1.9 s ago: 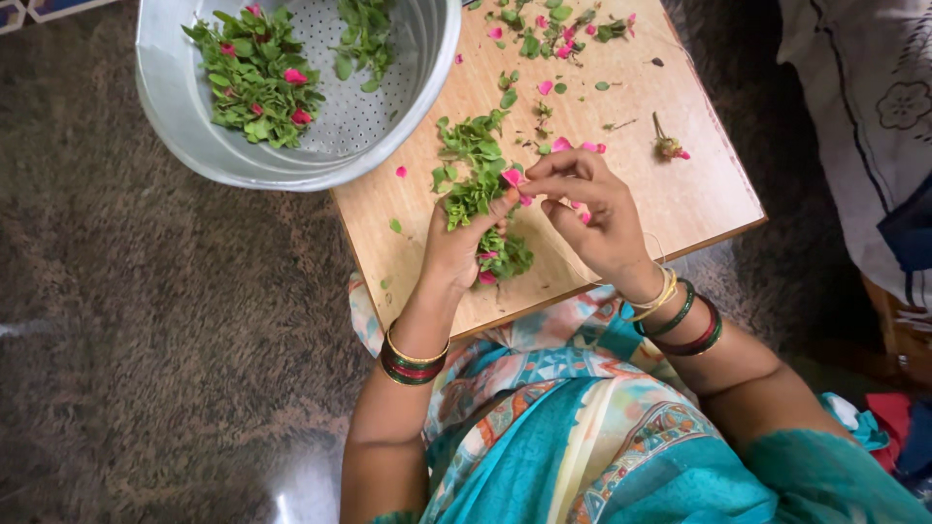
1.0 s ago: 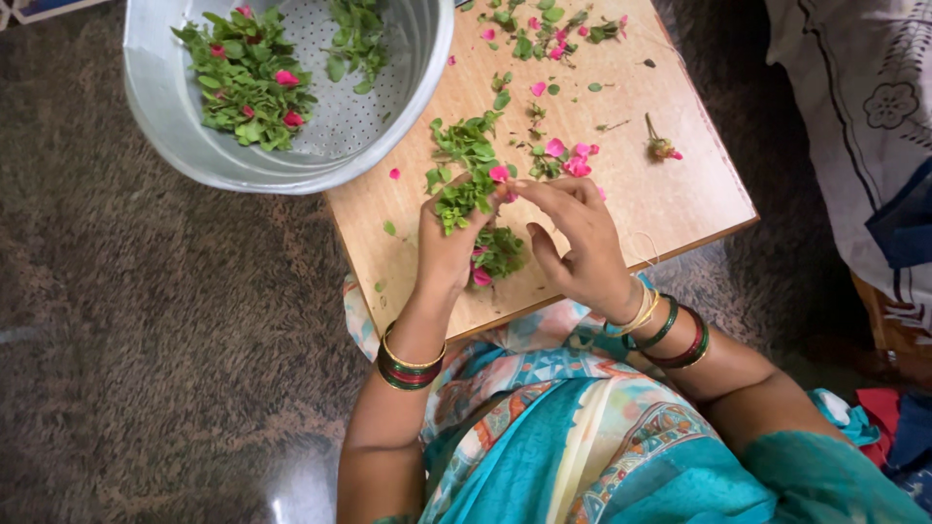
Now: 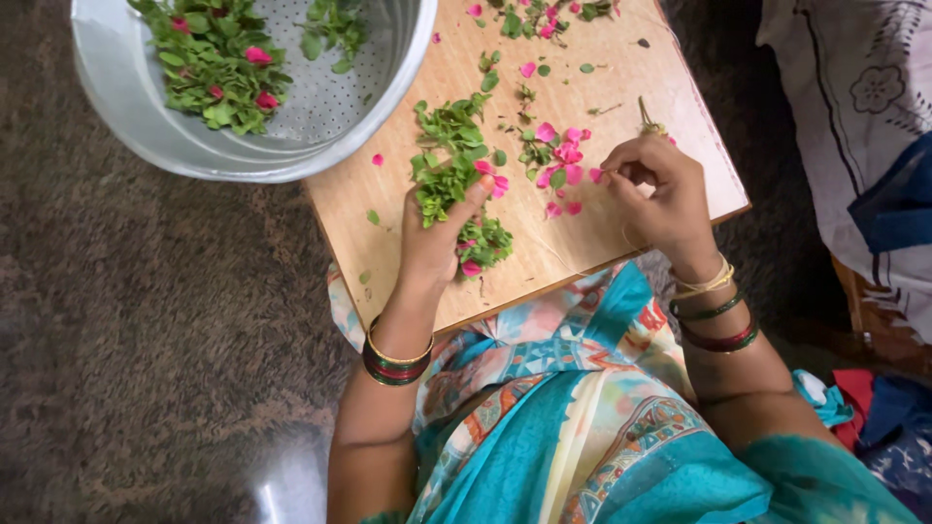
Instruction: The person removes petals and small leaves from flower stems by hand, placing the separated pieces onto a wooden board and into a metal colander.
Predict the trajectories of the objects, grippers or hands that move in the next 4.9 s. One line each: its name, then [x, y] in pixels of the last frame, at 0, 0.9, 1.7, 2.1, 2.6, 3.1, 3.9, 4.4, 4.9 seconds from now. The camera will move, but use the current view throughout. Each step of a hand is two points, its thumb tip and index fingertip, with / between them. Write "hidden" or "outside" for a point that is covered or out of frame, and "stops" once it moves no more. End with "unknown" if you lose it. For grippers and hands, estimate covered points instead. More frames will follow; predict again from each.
garland of green leaves and pink petals: [460, 213] [468, 206] [459, 207] [455, 207] [467, 212] [478, 224] stops
thin white thread: [629, 233] [640, 236] [645, 235] hidden hidden hidden hidden [552, 219] [515, 210]
left hand: [488, 185]/[480, 179] [492, 181]/[488, 170] [477, 180]/[469, 161] [478, 188]/[465, 168] [483, 192]/[469, 162] [502, 198]/[501, 181] [504, 211]/[497, 181] [506, 217]/[510, 211] [503, 218]/[501, 198]
right hand: [608, 176]/[608, 165] [510, 179]/[506, 168] [527, 184]/[505, 142] [544, 176]/[527, 184] [550, 171]/[537, 183] [533, 203]/[518, 189] [578, 172]/[553, 138] [588, 197]/[542, 209] [544, 215]/[505, 187]

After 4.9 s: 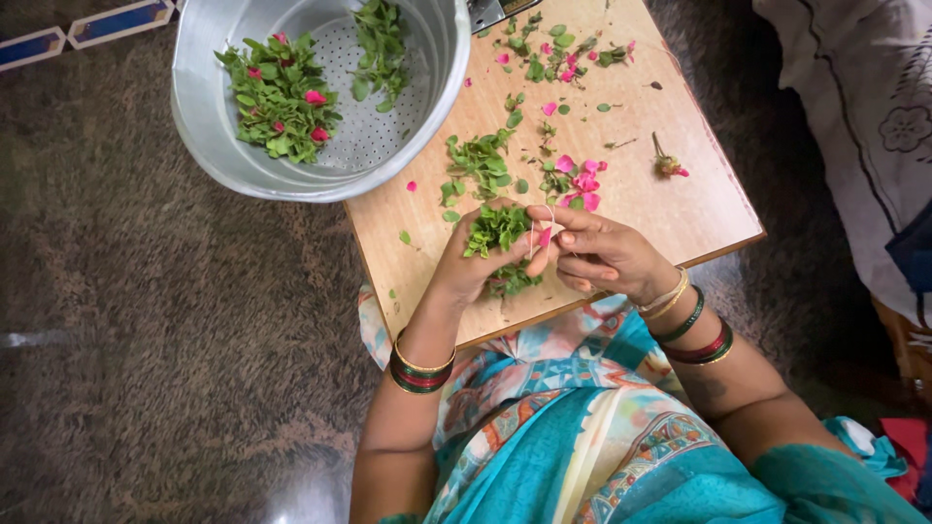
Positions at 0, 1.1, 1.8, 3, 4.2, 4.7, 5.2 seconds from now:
garland of green leaves and pink petals: [504, 247] [498, 247] [472, 260] stops
thin white thread: [542, 233] [559, 207] [664, 220] [527, 257] [540, 261] stops
green leafy sprig: [478, 162] [478, 162] [478, 162] [478, 162] [481, 169] [448, 202] [483, 173]
left hand: [530, 240]/[529, 221] [524, 230]/[519, 212] [496, 261]/[489, 248] [447, 255]/[439, 252] [421, 253]/[451, 227] [458, 244]/[458, 237] [458, 243]/[454, 230]
right hand: [569, 239]/[532, 213] [619, 196]/[604, 191] [726, 204]/[705, 196] [551, 125]/[531, 119] [509, 160]/[507, 152] [477, 198]/[473, 192] [465, 227]/[462, 217]

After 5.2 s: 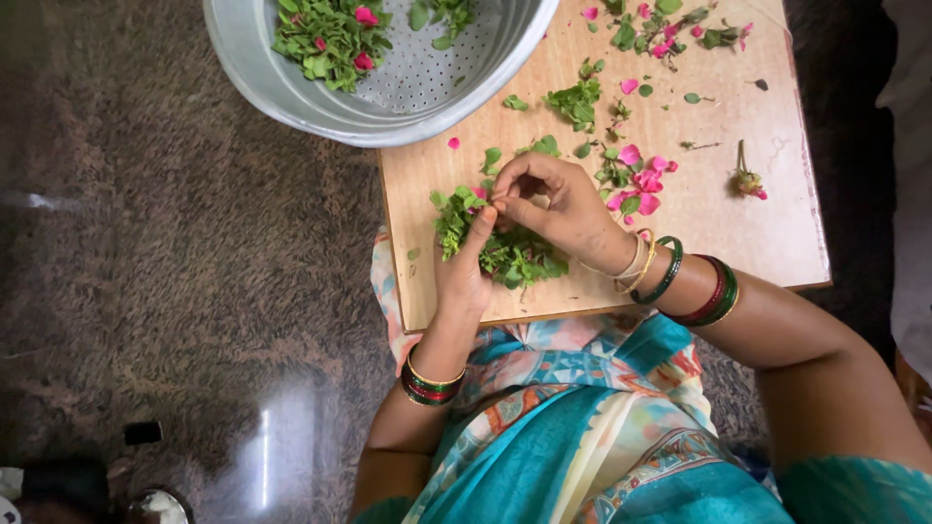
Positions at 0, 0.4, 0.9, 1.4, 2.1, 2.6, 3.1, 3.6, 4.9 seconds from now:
thin white thread: [570, 250] [573, 250] [576, 253] [578, 254] [581, 262] [595, 268] stops
green leafy sprig: [542, 148] [542, 148] [541, 158] [553, 145] [604, 134] [605, 126] [605, 126] [591, 115] hidden
small green leaf cluster: [575, 102] [575, 102] [575, 102] [575, 102] [575, 102] [575, 102] [575, 102] [547, 104] [526, 93]
left hand: [487, 215]/[484, 197] [471, 212]/[475, 201] [466, 212]/[475, 202] [469, 213]/[476, 207] [465, 233]/[476, 226] [469, 228]/[481, 228] [471, 229]/[482, 230] [471, 230]/[482, 229] [476, 229]/[489, 227]
right hand: [500, 203]/[499, 191] [564, 149]/[548, 138] [566, 169]/[579, 159] [574, 164]/[569, 152] [583, 129]/[574, 119] [768, 13]/outside [646, 88]/[613, 87] [578, 108]/[581, 82] [548, 93]/[537, 85]

